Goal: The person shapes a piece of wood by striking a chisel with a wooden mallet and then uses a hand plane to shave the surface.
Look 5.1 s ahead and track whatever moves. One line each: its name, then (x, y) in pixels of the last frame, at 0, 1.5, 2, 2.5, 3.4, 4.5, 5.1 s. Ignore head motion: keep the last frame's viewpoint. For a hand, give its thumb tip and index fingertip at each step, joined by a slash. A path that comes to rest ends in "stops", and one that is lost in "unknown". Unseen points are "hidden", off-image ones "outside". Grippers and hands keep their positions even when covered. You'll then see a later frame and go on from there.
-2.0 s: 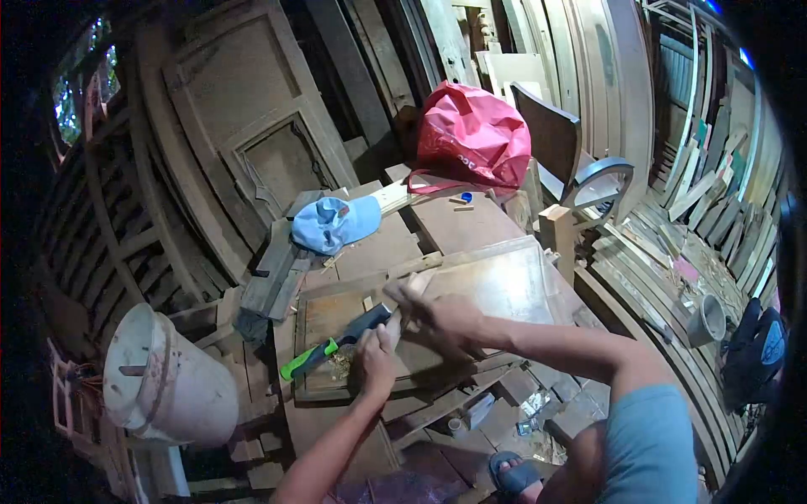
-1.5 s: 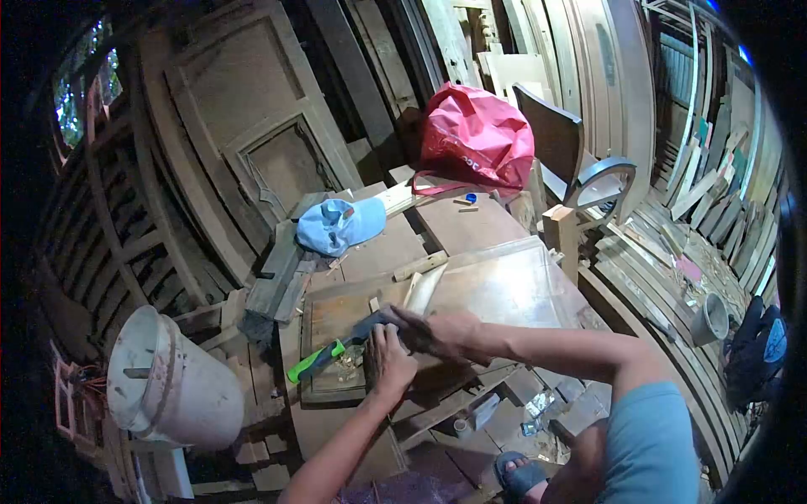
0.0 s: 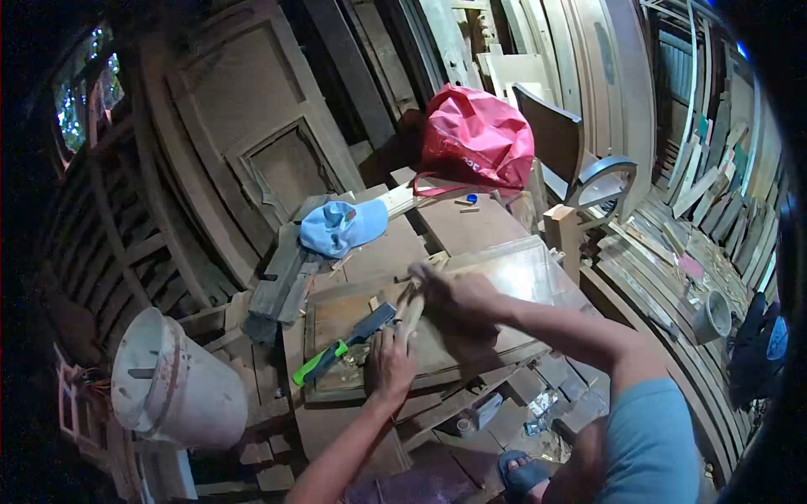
dark sanding stick: (451, 300) (439, 320) (442, 339) (442, 332) (456, 300) (440, 322) (445, 331)
left hand: (413, 337)/(403, 325) (395, 331)/(395, 337) (395, 330)/(395, 337) (409, 335)/(399, 333) stops
right hand: (441, 298)/(426, 260) (437, 312)/(412, 280) (435, 325)/(420, 312) (435, 331)/(409, 305) (442, 304)/(432, 268) (435, 317)/(416, 288) (431, 328)/(413, 289)

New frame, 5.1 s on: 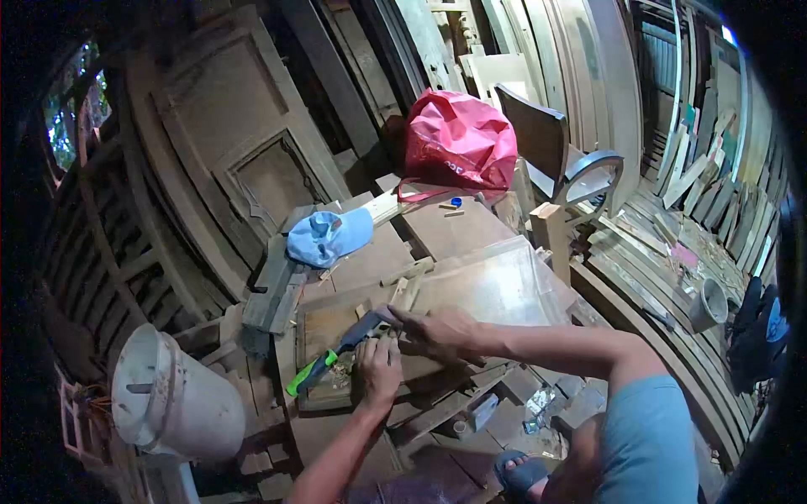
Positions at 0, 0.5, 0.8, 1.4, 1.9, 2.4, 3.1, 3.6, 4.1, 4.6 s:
curved pale wood piece: (401, 312) (404, 309) (407, 320) (404, 306) (418, 315) (404, 320) (405, 316) (403, 318) (404, 314) (407, 311)
dark sanding stick: (431, 336) (429, 337) (433, 320) (428, 331) (459, 299) (439, 314) (455, 297) (444, 309) (434, 321) (430, 333)
right hand: (417, 334)/(397, 296) (422, 325)/(395, 292) (423, 320)/(401, 284) (424, 332)/(392, 302) (449, 295)/(444, 266) (429, 316)/(416, 277) (442, 295)/(438, 263) (437, 304)/(424, 270) (434, 319)/(414, 285) (430, 322)/(399, 298)

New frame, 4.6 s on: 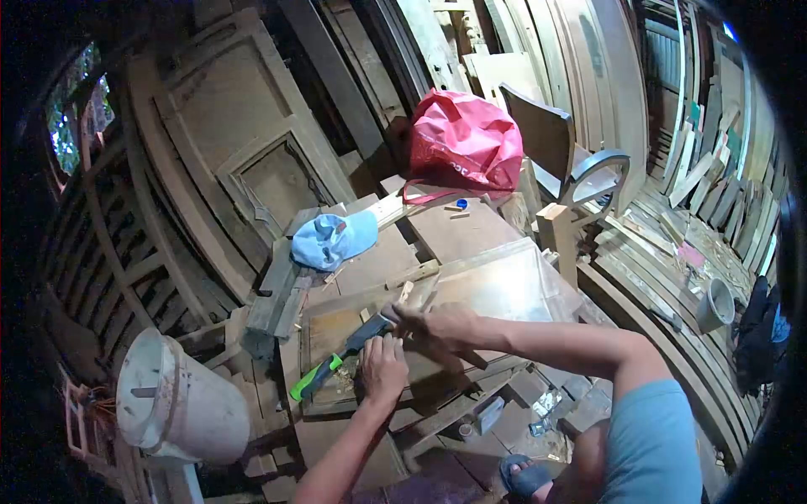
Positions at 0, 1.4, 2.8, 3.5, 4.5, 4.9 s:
dark sanding stick: (435, 338) (459, 303) (451, 312) (463, 300) (459, 301) (455, 308)
right hand: (435, 326)/(404, 302) (444, 301)/(432, 276) (426, 307)/(433, 294) (439, 297)/(436, 277) (443, 300)/(435, 271) (443, 302)/(424, 278)

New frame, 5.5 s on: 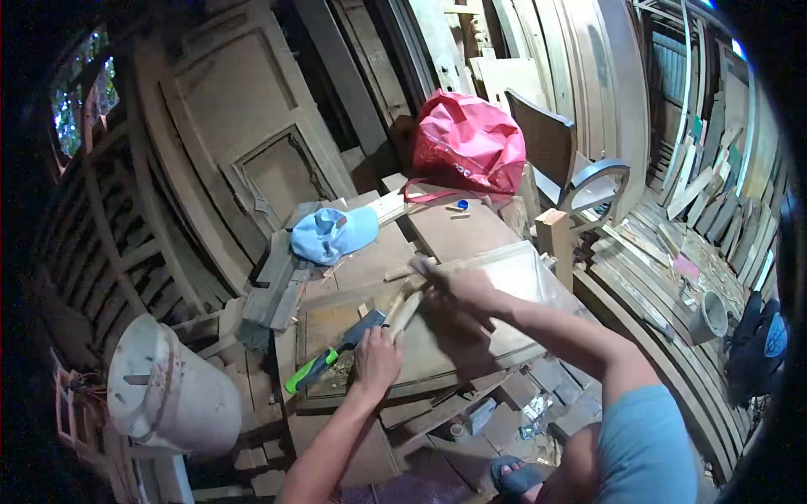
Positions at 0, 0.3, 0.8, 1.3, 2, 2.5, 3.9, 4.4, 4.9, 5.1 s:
curved pale wood piece: (407, 311) (400, 323) (401, 313) (396, 320) (407, 326) (401, 330) (404, 324) (405, 320) (407, 319) (414, 309)
dark sanding stick: (453, 295) (442, 323) (449, 293) (436, 317) (442, 307) (445, 324) (442, 311) (447, 312) (455, 305) (437, 344)
right hand: (443, 295)/(433, 279) (437, 316)/(412, 284) (441, 291)/(415, 259) (430, 305)/(406, 275) (440, 314)/(429, 293) (430, 314)/(433, 299) (424, 311)/(422, 283) (434, 307)/(433, 285) (441, 306)/(425, 278) (435, 325)/(430, 317)

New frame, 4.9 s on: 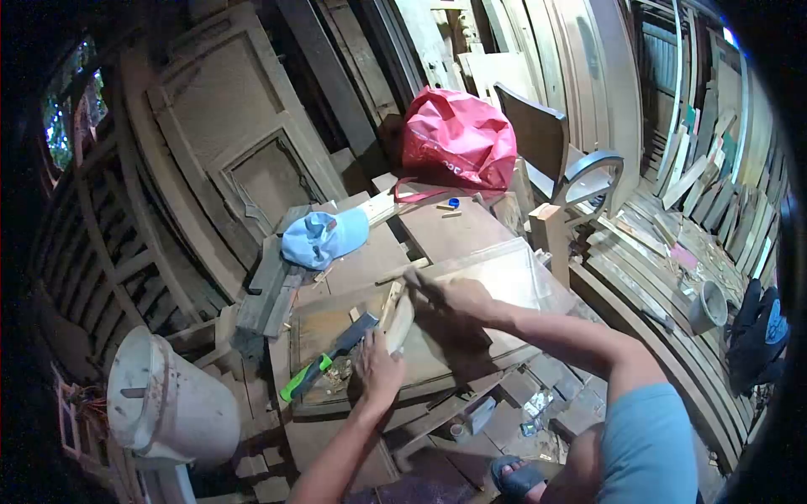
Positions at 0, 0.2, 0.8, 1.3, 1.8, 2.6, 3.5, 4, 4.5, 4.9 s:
curved pale wood piece: (400, 323) (406, 312) (401, 321) (412, 311) (411, 320) (416, 314) (408, 324) (415, 316) (411, 322) (407, 325)
dark sanding stick: (448, 306) (432, 347) (443, 305) (432, 344) (451, 296) (432, 340) (447, 295) (434, 345) (449, 297) (448, 315)
left hand: (397, 351)/(378, 329) (396, 351)/(381, 333) (398, 340)/(383, 338) (405, 344)/(387, 335) stops
right hand: (434, 308)/(416, 281) (428, 327)/(423, 319) (431, 299)/(413, 281) (431, 326)/(427, 317) (440, 292)/(417, 270) (429, 315)/(407, 296) (432, 296)/(415, 273) (430, 324)/(401, 306) (442, 299)/(428, 284) (438, 314)/(440, 305)

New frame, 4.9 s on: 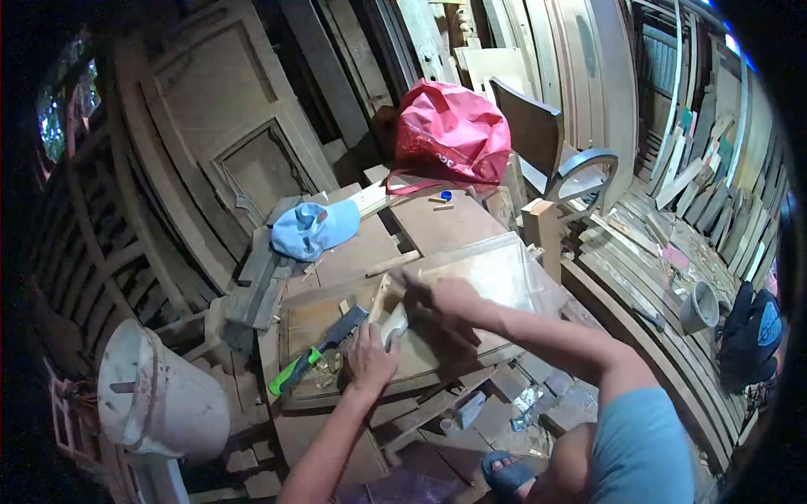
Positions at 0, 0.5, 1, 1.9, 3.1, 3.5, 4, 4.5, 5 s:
dark sanding stick: (439, 309) (428, 326) (440, 294) (430, 328) (447, 278) (451, 282) (450, 295) (441, 319) (446, 291)
right hand: (429, 307)/(431, 299) (430, 318)/(419, 307) (429, 299)/(427, 280) (423, 315)/(422, 308) (432, 271)/(436, 260) (437, 280)/(435, 245) (443, 283)/(409, 264) (435, 312)/(395, 300) (426, 298)/(412, 271)

